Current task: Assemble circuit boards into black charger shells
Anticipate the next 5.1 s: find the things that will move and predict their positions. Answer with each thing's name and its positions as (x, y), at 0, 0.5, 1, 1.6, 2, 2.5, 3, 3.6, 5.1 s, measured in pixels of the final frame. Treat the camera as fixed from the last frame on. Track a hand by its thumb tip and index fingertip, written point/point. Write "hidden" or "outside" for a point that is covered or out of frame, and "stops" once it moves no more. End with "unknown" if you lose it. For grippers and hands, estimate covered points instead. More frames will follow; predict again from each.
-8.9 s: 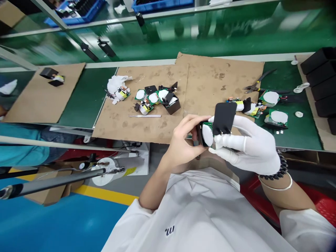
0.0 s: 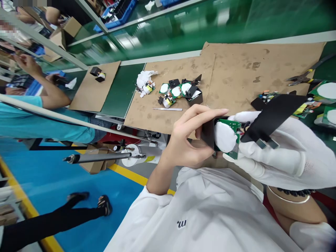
black charger shell: (209, 134) (223, 120) (237, 147) (240, 121) (241, 122) (245, 121) (248, 123) (247, 121) (271, 99)
circuit board with black plug cover: hidden (230, 113) (242, 142) (243, 116) (244, 118) hidden hidden hidden hidden
left hand: (224, 142)/(232, 112) (240, 133)/(227, 106) (237, 168)/(248, 139) (243, 126)/(241, 114) (250, 129)/(238, 108) (244, 126)/(239, 109) (251, 128)/(242, 109) (226, 126)/(227, 110) (224, 112)/(227, 106)

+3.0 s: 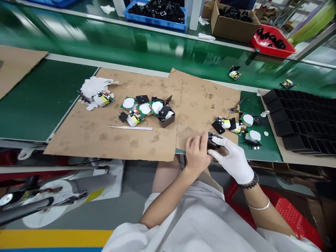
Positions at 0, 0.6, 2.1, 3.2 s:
black charger shell: (212, 141) (212, 139) (226, 124) (219, 66)
circuit board with black plug cover: (235, 73) (235, 73) (235, 73) (181, 62)
left hand: (215, 145)/(208, 130) (197, 145)/(198, 131) (195, 133)/(197, 127) (196, 142)/(204, 139)
right hand: (210, 146)/(210, 138) (215, 145)/(215, 140) (231, 126)/(209, 122) (177, 64)/(181, 61)

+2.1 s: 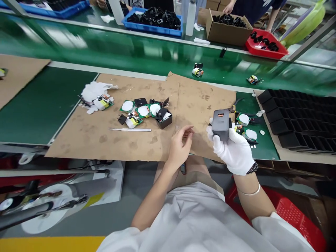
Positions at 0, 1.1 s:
black charger shell: (221, 124) (214, 70)
circuit board with black plug cover: (197, 71) (178, 66)
left hand: (191, 133)/(193, 128) (193, 142)/(201, 139)
right hand: (225, 125)/(204, 123) (174, 68)/(177, 65)

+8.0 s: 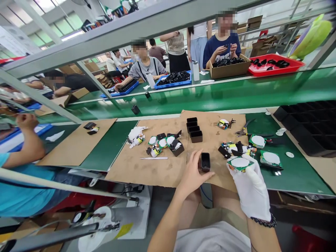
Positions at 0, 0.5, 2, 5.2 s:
black charger shell: (205, 162) (208, 164) (187, 172) (187, 186)
circuit board with black plug cover: (240, 164) (238, 167) (205, 167) (194, 187)
left hand: (213, 174)/(204, 150) (214, 176)/(208, 155) (193, 176)/(184, 162) (191, 194)/(190, 175)
right hand: (246, 163)/(243, 157) (241, 168)/(243, 160) (207, 169)/(209, 159) (190, 206)/(195, 178)

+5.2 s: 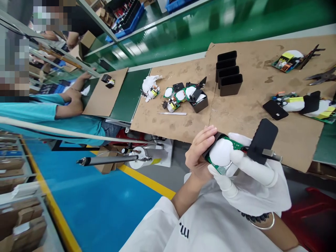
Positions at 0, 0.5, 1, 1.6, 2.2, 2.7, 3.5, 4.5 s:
black charger shell: (213, 148) (236, 127) (241, 138) (250, 129) (249, 122) (261, 121) (263, 127) (301, 96)
circuit board with black plug cover: (227, 153) (246, 122) (244, 134) (259, 127) (254, 115) hidden hidden hidden
left hand: (220, 160)/(217, 136) (248, 131)/(242, 109) (241, 155)/(245, 123) (253, 138)/(253, 117) (247, 130)/(249, 112) (227, 130)/(225, 111) (251, 126)/(260, 111) (230, 116)/(235, 112)
right hand: (216, 170)/(234, 144) (233, 132)/(237, 114) (274, 136)/(268, 109) (264, 126)/(261, 110) (248, 122)/(253, 118) (255, 130)/(256, 119) (253, 130)/(249, 120) (319, 92)/(282, 93)

